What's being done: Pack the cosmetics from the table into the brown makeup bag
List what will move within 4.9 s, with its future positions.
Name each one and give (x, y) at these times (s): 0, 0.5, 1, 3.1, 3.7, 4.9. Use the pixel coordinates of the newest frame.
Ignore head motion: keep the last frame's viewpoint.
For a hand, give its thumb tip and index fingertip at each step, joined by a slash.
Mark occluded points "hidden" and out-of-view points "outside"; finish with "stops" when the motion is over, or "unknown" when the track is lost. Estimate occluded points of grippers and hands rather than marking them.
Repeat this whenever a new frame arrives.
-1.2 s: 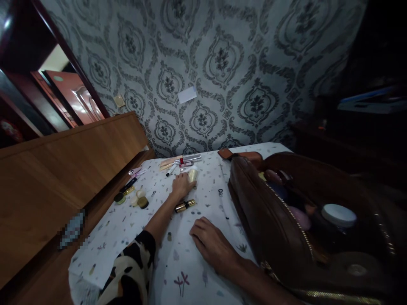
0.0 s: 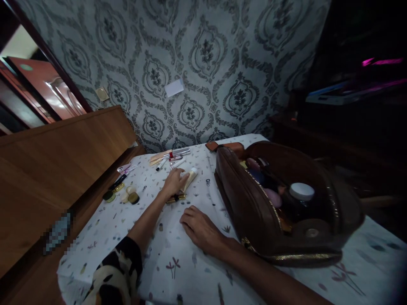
cream tube with white cap: (189, 179) (195, 176) (194, 179) (195, 194) (207, 202) (218, 205)
left hand: (188, 175)/(185, 174) (196, 181)/(193, 174) (194, 183)/(195, 179) (198, 192)/(197, 188) (206, 214)/(205, 210) unknown
right hand: (182, 223)/(181, 228) (185, 215)/(181, 217) (195, 193)/(196, 186) (200, 192)/(197, 187) (198, 192)/(201, 187) (203, 192)/(202, 188)

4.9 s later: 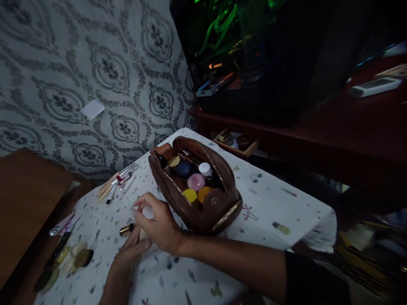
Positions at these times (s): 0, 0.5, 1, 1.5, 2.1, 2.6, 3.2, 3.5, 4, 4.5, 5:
cream tube with white cap: (146, 220) (144, 216) (139, 227) (131, 226) (154, 169) (171, 153) (163, 145) (164, 136) (162, 159) hidden hidden
right hand: (135, 214)/(134, 210) (131, 209)/(130, 205) (126, 212)/(127, 213) (122, 208)/(116, 209) (156, 166)/(151, 160) (178, 161)/(169, 148) (173, 156)/(171, 148) (168, 153)/(167, 139) (164, 168)/(161, 160) (166, 169)/(167, 166) (164, 167)/(167, 167)

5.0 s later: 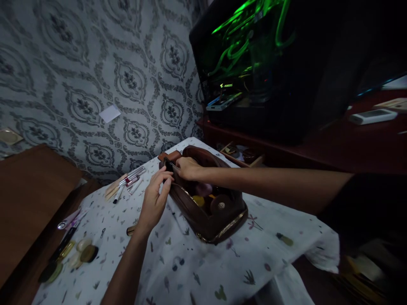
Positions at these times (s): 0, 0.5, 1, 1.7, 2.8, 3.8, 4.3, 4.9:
small black and gold bottle: (132, 230) (132, 230) (132, 230) (132, 230) (145, 228) (157, 222) (161, 219) (160, 219)
left hand: (169, 179)/(175, 181) (174, 178)/(175, 170) (173, 178)/(173, 169) (193, 171)/(191, 171) (145, 207)/(140, 199) (151, 232)/(151, 229) (151, 219)/(155, 224) (154, 226)/(153, 222)
right hand: (175, 172)/(177, 172) (176, 175)/(179, 172) (184, 164)/(176, 164) (189, 297)/(185, 286) (170, 255)/(163, 259) (141, 223)/(149, 229) (144, 218)/(155, 223) (143, 218)/(154, 224)

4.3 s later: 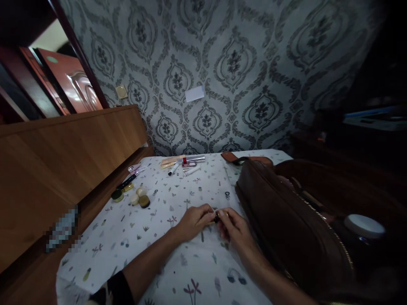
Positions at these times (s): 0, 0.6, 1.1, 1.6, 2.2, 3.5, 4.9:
left hand: (214, 213)/(213, 219) (219, 222)/(212, 216) (217, 219)/(212, 218) (212, 213)/(210, 213) (214, 220)/(208, 213) (209, 228)/(211, 219) (216, 229)/(218, 216)
right hand: (216, 209)/(217, 219) (217, 209)/(217, 220) (216, 210)/(214, 217) (212, 211)/(214, 216) (215, 214)/(212, 210) (219, 228)/(209, 215) (216, 209)/(222, 223)

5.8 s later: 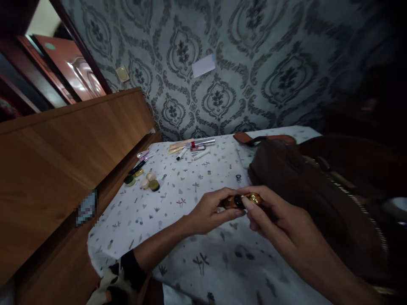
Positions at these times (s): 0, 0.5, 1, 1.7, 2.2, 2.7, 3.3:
small black and gold bottle: (241, 202) hidden outside outside outside outside outside
left hand: (246, 214)/(246, 198) (314, 285)/outside outside outside outside outside outside

